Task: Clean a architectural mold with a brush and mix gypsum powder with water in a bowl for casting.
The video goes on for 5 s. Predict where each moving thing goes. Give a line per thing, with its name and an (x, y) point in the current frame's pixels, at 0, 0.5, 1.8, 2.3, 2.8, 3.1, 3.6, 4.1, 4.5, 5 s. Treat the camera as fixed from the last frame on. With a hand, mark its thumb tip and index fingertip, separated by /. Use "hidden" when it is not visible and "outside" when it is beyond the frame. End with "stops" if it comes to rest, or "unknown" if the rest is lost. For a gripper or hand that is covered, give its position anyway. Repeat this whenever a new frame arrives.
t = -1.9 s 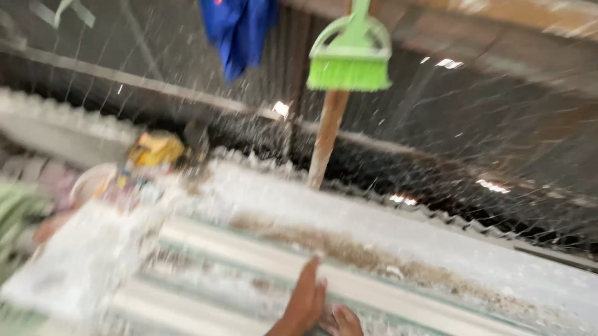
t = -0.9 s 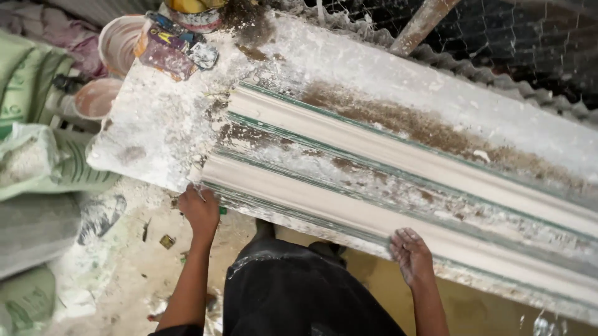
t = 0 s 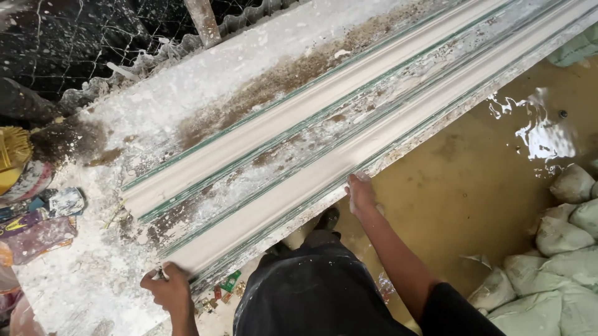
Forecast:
long green-edged cornice mold: (360, 152) (367, 154) (459, 92) (455, 122) (463, 105) (460, 99) (383, 140) (369, 151) (490, 79) (490, 79)
long green-edged cornice mold: (318, 101) (318, 101) (318, 101) (318, 101) (318, 101) (318, 101) (318, 101) (318, 101) (329, 117) (336, 123)
left hand: (169, 265)/(152, 274) (168, 272)/(158, 271) (317, 182)/(333, 160) unknown
right hand: (350, 176)/(354, 172) (354, 163)/(354, 172) (460, 83)/(456, 92) (448, 120)/(446, 123) (450, 102)/(456, 112) (445, 86)/(453, 89) (433, 83)/(465, 74) (367, 93)/(364, 89) (332, 117)/(331, 119) (338, 120)/(343, 129)

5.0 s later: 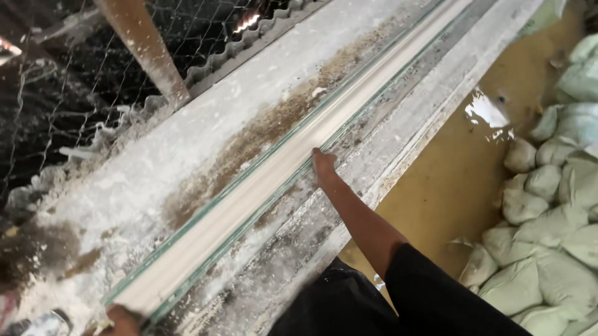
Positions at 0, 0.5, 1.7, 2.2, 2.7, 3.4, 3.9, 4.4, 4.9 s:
long green-edged cornice mold: (308, 140) (306, 145) (389, 73) (394, 83) (391, 78) (333, 123) (323, 123) (225, 219) (225, 219)
left hand: (122, 294)/(98, 307) (149, 272)/(121, 290) (272, 196)/(270, 180) unknown
right hand: (316, 146)/(322, 153) (311, 133)/(320, 142) (416, 38)/(415, 52) (411, 54)/(414, 63) (410, 46)/(413, 54) (390, 39)/(402, 41) (365, 57)/(371, 46) (346, 134)/(339, 121) (282, 256)/(273, 248)

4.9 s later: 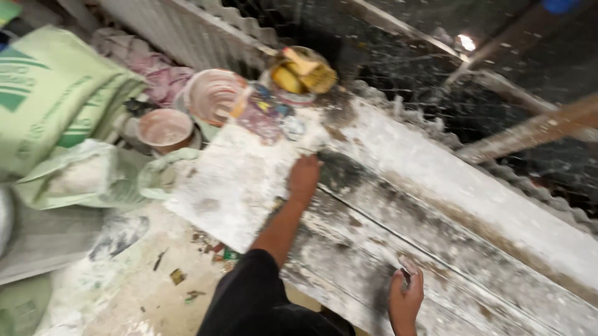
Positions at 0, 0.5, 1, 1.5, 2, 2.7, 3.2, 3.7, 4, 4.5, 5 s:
orange plaster-streaked mixing bowl: (217, 97) (217, 97) (217, 97) (217, 97) (217, 97) (217, 97) (214, 95) (200, 88) (148, 77) (188, 141) (193, 145)
small white scoop cup: hidden (221, 110) (221, 110) (221, 110) (221, 110) (221, 110) (220, 111) (205, 105) (163, 99) (210, 160) (232, 96)
left hand: (321, 163)/(312, 160) (283, 153)/(286, 156) (159, 156)/(155, 153) (163, 152)/(164, 151) (177, 170)/(187, 177) (177, 165)/(178, 163) (203, 127)/(194, 132) (184, 117)/(181, 114) (127, 115)/(127, 111) (157, 173)/(160, 168) (155, 149)/(136, 135)
right hand: (399, 272)/(402, 261) (344, 235)/(342, 227) (278, 217)/(274, 210) (228, 164)/(240, 150) (187, 119)/(193, 111) (159, 147)/(157, 130) (196, 142)/(190, 129) (200, 144)/(197, 136) (203, 133)/(206, 127) (194, 182)/(213, 145) (213, 114)/(248, 80)

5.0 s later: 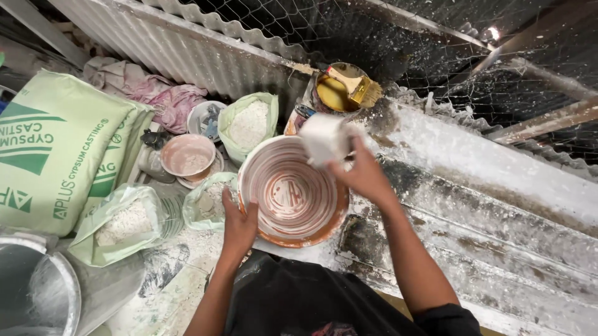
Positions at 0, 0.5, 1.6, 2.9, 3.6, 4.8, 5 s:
orange plaster-streaked mixing bowl: (293, 191) (294, 194) (284, 208) (280, 211) (276, 218) (288, 217) (286, 206)
small white scoop cup: (325, 140) (347, 178) hidden (344, 178) stops
putty knife with purple and yellow handle: (326, 135) (326, 135) (291, 200) (263, 172) (255, 176) (272, 199) (271, 187)
left hand: (255, 201)/(226, 189) (257, 197)/(228, 185) (251, 205)/(271, 189) (270, 172)/(262, 171) (262, 178)/(257, 178) (275, 202)/(267, 189) (274, 192)/(267, 175)
right hand: (323, 165)/(341, 124) (339, 192)/(353, 169) (297, 205)/(284, 202) (318, 189)/(317, 167) (318, 212)/(318, 185) (331, 187)/(334, 171) (333, 166)/(322, 161)

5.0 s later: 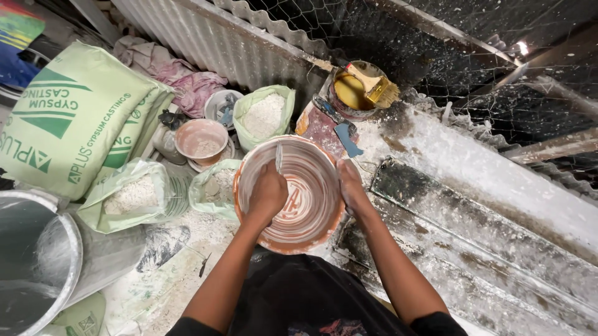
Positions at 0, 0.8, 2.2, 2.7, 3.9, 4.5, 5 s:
orange plaster-streaked mixing bowl: (291, 194) (282, 193) (276, 201) (266, 197) (287, 203) (285, 195) (274, 201)
putty knife with purple and yellow handle: (278, 173) (298, 172) (298, 188) (288, 173) (312, 209) (276, 166) (262, 173)
left hand: (281, 177)/(276, 160) (310, 194)/(316, 186) (299, 194)/(302, 187) (281, 190)/(279, 191) (313, 211)/(316, 205) (285, 170)/(287, 160) (261, 170)/(260, 161)
right hand: (341, 160)/(332, 155) (324, 146)/(314, 146) (309, 149)/(302, 150) (304, 148)/(301, 145) (309, 148)/(299, 149) (316, 142)/(315, 138) (313, 158)/(308, 158)

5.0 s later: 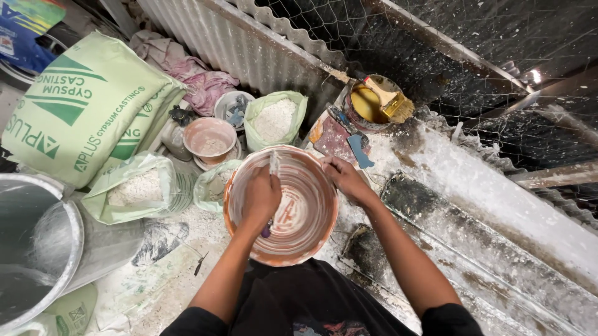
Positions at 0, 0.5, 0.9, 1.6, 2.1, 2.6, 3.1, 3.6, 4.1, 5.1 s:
orange plaster-streaked mixing bowl: (281, 205) (280, 208) (278, 210) (279, 203) (283, 203) (285, 199) (288, 200) (281, 206) (273, 223) (271, 197)
putty knife with purple and yellow handle: (273, 177) (264, 185) (279, 190) (297, 194) (279, 182) (316, 193) (292, 176) (251, 160) (238, 165) (308, 161)
left hand: (272, 174)/(271, 165) (269, 187)/(265, 172) (281, 191)/(282, 176) (282, 185)/(282, 180) (283, 184)/(282, 173) (318, 193)/(320, 190) (293, 178)/(296, 164) (249, 170)/(250, 162) (233, 175)/(239, 166) (303, 167)/(303, 163)
right hand: (324, 166)/(317, 165) (314, 163)/(309, 160) (322, 169)/(321, 167) (324, 163)/(314, 162) (331, 167)/(322, 164) (332, 161)/(323, 167) (310, 147)/(302, 152) (272, 137)/(268, 149) (266, 154)/(272, 170) (315, 183)/(316, 164)

